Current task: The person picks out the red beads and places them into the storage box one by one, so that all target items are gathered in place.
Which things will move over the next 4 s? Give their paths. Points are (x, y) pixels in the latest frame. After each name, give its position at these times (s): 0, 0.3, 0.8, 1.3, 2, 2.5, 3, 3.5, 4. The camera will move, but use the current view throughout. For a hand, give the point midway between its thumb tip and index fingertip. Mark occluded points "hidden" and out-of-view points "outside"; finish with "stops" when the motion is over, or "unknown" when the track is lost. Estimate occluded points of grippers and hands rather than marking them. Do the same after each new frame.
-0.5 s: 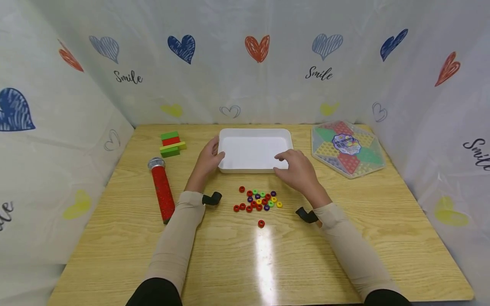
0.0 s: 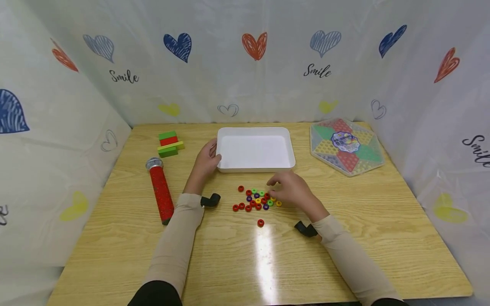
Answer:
red bead: (267, 196) (267, 196) (267, 195) (266, 193) (265, 174) (261, 159) (261, 149) stops
right hand: (266, 190) (265, 196) (264, 198) (263, 196) (262, 177) (259, 162) (259, 151) (260, 147) (262, 146)

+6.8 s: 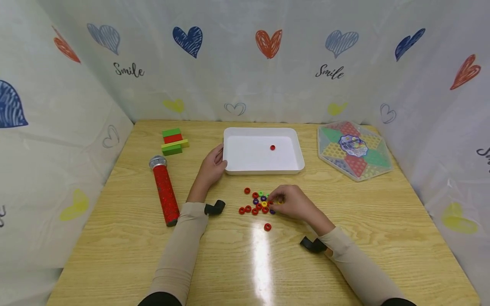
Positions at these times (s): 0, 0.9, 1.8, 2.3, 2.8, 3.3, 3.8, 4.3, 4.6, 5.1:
red bead: (271, 203) (269, 200) (276, 160) (272, 157) (272, 156) (272, 158) (276, 162) stops
right hand: (266, 207) (265, 203) (274, 163) (269, 159) (270, 158) (271, 159) (273, 162) (271, 179) (272, 180) (267, 203)

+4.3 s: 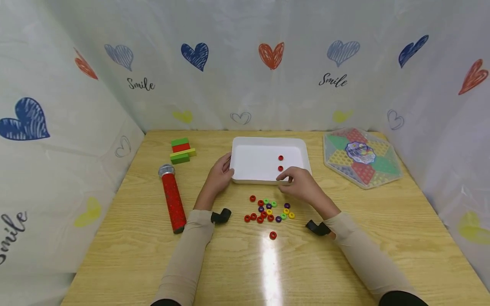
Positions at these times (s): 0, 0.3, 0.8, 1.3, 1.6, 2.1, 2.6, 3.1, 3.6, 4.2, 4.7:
red bead: (270, 218) (270, 218) (270, 218) (270, 217) (270, 217) (269, 215) (270, 191) (271, 163) stops
right hand: (276, 185) (276, 186) (271, 209) (267, 221) (268, 223) (266, 219) (267, 195) (268, 166) stops

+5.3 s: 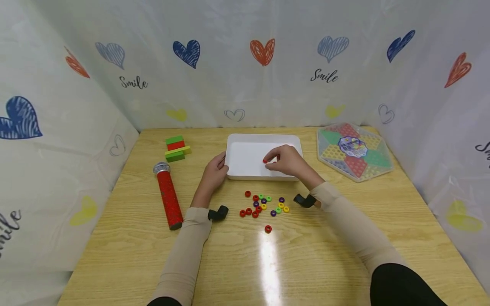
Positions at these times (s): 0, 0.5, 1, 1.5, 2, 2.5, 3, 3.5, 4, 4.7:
red bead: (268, 229) (268, 229) (268, 229) (268, 229) (266, 225) (265, 205) (262, 188) (260, 171) (262, 166) (263, 168)
right hand: (263, 165) (263, 186) (264, 216) (264, 234) (263, 231) (261, 210) (259, 191) (256, 173) (258, 169) (260, 169)

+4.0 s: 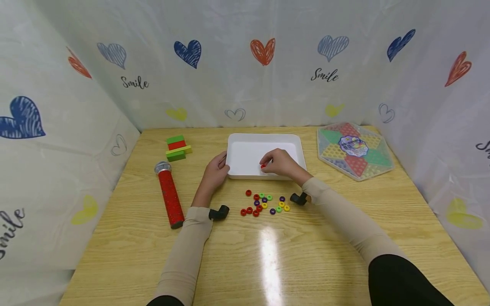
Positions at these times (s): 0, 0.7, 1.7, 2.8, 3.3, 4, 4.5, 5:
red bead: (256, 197) (256, 197) (256, 197) (256, 195) (255, 188) (250, 168) (250, 161) (248, 159)
right hand: (259, 168) (261, 168) (259, 183) (252, 198) (252, 191) (247, 170) (247, 163) (246, 160)

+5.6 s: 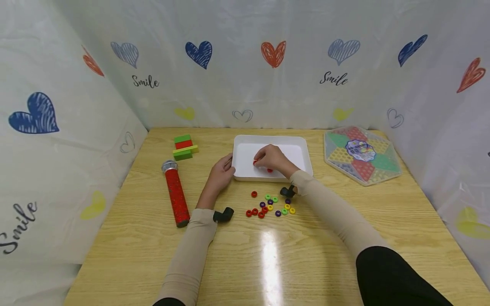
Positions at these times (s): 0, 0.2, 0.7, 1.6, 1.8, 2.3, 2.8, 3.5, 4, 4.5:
red bead: (255, 212) (255, 212) (255, 212) (255, 212) (255, 211) (255, 210) (255, 200) (261, 171) (262, 156) (260, 154)
right hand: (252, 163) (253, 161) (253, 168) (251, 207) (251, 212) (251, 215) (252, 203) (257, 172) (258, 158) (257, 156)

